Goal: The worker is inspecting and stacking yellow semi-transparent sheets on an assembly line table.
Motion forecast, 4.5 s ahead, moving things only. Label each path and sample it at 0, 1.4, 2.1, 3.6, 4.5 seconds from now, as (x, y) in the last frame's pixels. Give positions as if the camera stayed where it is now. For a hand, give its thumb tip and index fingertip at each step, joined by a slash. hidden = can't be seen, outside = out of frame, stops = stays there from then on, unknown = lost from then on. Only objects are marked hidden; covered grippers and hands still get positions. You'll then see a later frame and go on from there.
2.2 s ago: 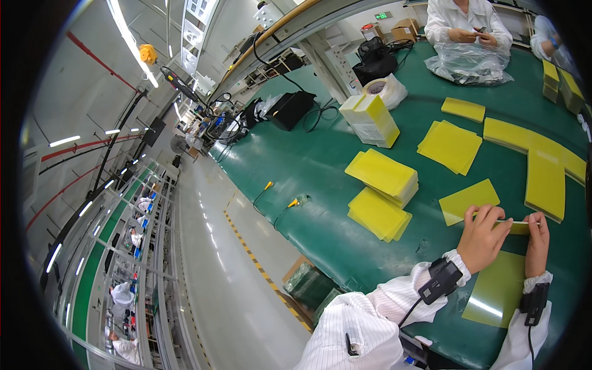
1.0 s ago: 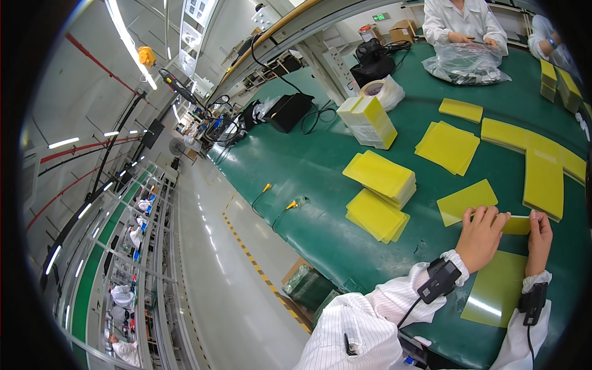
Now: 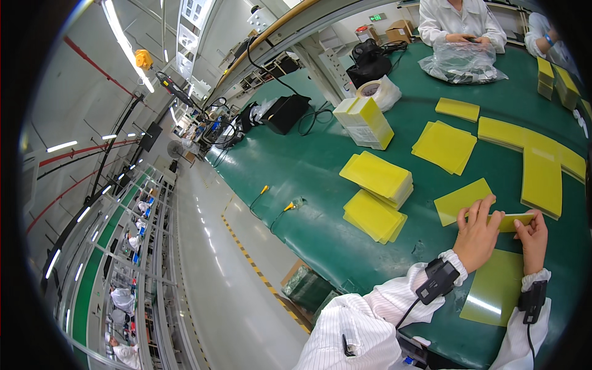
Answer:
left hand: (493, 230)/(499, 212) (497, 226)/(493, 212) (500, 224)/(487, 189) (500, 228)/(503, 208) (494, 212)/(480, 189)
right hand: (516, 224)/(523, 216) (517, 224)/(519, 220) (511, 229)/(511, 223) (517, 231)/(527, 216) (522, 223)/(524, 223)

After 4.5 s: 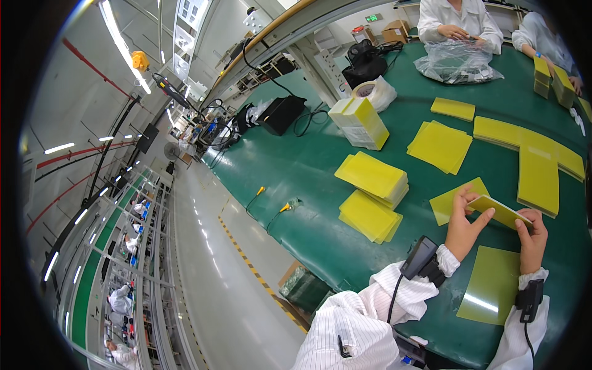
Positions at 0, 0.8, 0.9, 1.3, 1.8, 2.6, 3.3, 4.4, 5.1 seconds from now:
thin stack of narrow yellow sheets: (500, 212) (506, 223) (505, 227) (507, 221) (501, 216) (506, 222) (510, 216) (504, 223) (501, 226)
left hand: (490, 211)/(475, 188) (496, 225)/(500, 207) (497, 229)/(503, 214) (494, 229)/(496, 210) (494, 220)/(484, 189) (493, 224)/(497, 212) (498, 222)/(474, 180) (500, 234)/(500, 203) (494, 227)/(495, 205)
right hand: (518, 221)/(520, 221) (512, 229)/(523, 200) (510, 233)/(522, 201) (508, 232)/(517, 203) (519, 224)/(530, 200) (508, 233)/(520, 202) (512, 226)/(515, 222) (508, 232)/(513, 218) (503, 231)/(510, 216)

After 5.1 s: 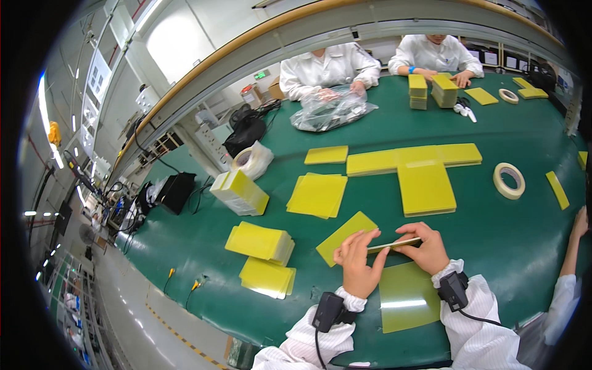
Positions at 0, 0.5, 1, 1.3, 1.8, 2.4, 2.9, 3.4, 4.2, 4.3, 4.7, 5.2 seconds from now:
thin stack of narrow yellow sheets: (393, 245) (397, 245) (387, 238) (388, 243) (393, 246) (400, 244) (413, 247) (389, 238) (387, 242) stops
left hand: (385, 249)/(377, 232) (383, 252)/(381, 242) (382, 247)/(369, 233) (375, 242)/(345, 224) (387, 248)/(369, 226) (386, 248)/(385, 244) (393, 253)/(389, 247) (380, 239)/(344, 220) (363, 238)/(358, 229) (364, 239)/(360, 230) (363, 240)/(363, 235) (377, 251)/(374, 248)
right hand: (399, 247)/(400, 233) (398, 250)/(401, 235) (402, 245)/(405, 238) (402, 245)/(404, 238) (402, 247)/(401, 221) (404, 245)/(405, 216) (398, 252)/(398, 241) (408, 239)/(411, 235) (401, 243)/(406, 221) (403, 240)/(411, 215) (403, 243)/(409, 219) (398, 250)/(403, 223)

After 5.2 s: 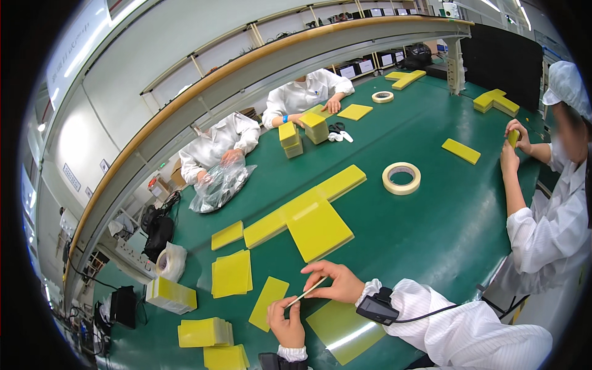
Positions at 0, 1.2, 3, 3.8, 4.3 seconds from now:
left hand: (298, 304)/(294, 302) (308, 276)/(294, 267) (276, 300)/(268, 300) (297, 303)/(286, 296) (297, 300)/(283, 293)
right hand: (310, 297)/(303, 274) (300, 293)/(296, 281) (302, 293)/(299, 280) (292, 303)/(289, 292) (294, 299)/(293, 292)

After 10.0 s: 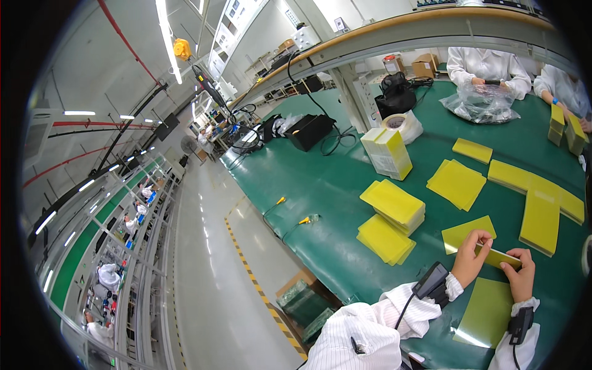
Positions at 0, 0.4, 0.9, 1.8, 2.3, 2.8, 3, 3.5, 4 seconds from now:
left hand: (489, 242)/(486, 237) (486, 244)/(484, 237) (484, 245)/(481, 242) (484, 248)/(481, 247) (485, 247)/(481, 247) (485, 247)/(481, 247) (485, 247)/(481, 247) (483, 250)/(483, 247) (489, 258)/(484, 251)
right hand: (506, 266)/(510, 258) (512, 256)/(507, 258) (502, 265)/(510, 244) (506, 257)/(507, 254) (505, 258)/(506, 254) (506, 257)/(507, 254) (507, 257)/(506, 257) (513, 254)/(506, 257) (514, 252)/(508, 258)

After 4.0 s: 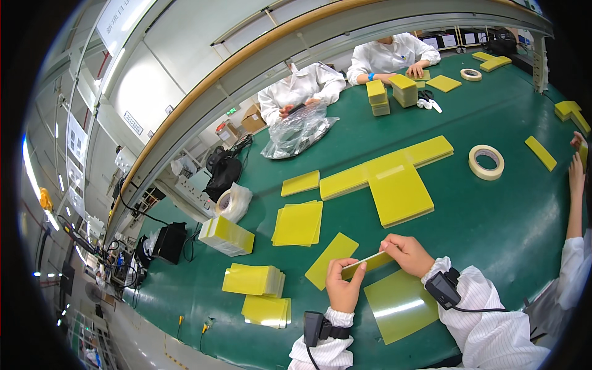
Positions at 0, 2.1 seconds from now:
thin stack of narrow yellow sheets: (367, 265) (388, 251)
left hand: (364, 265)/(355, 264) (375, 255)/(364, 256)

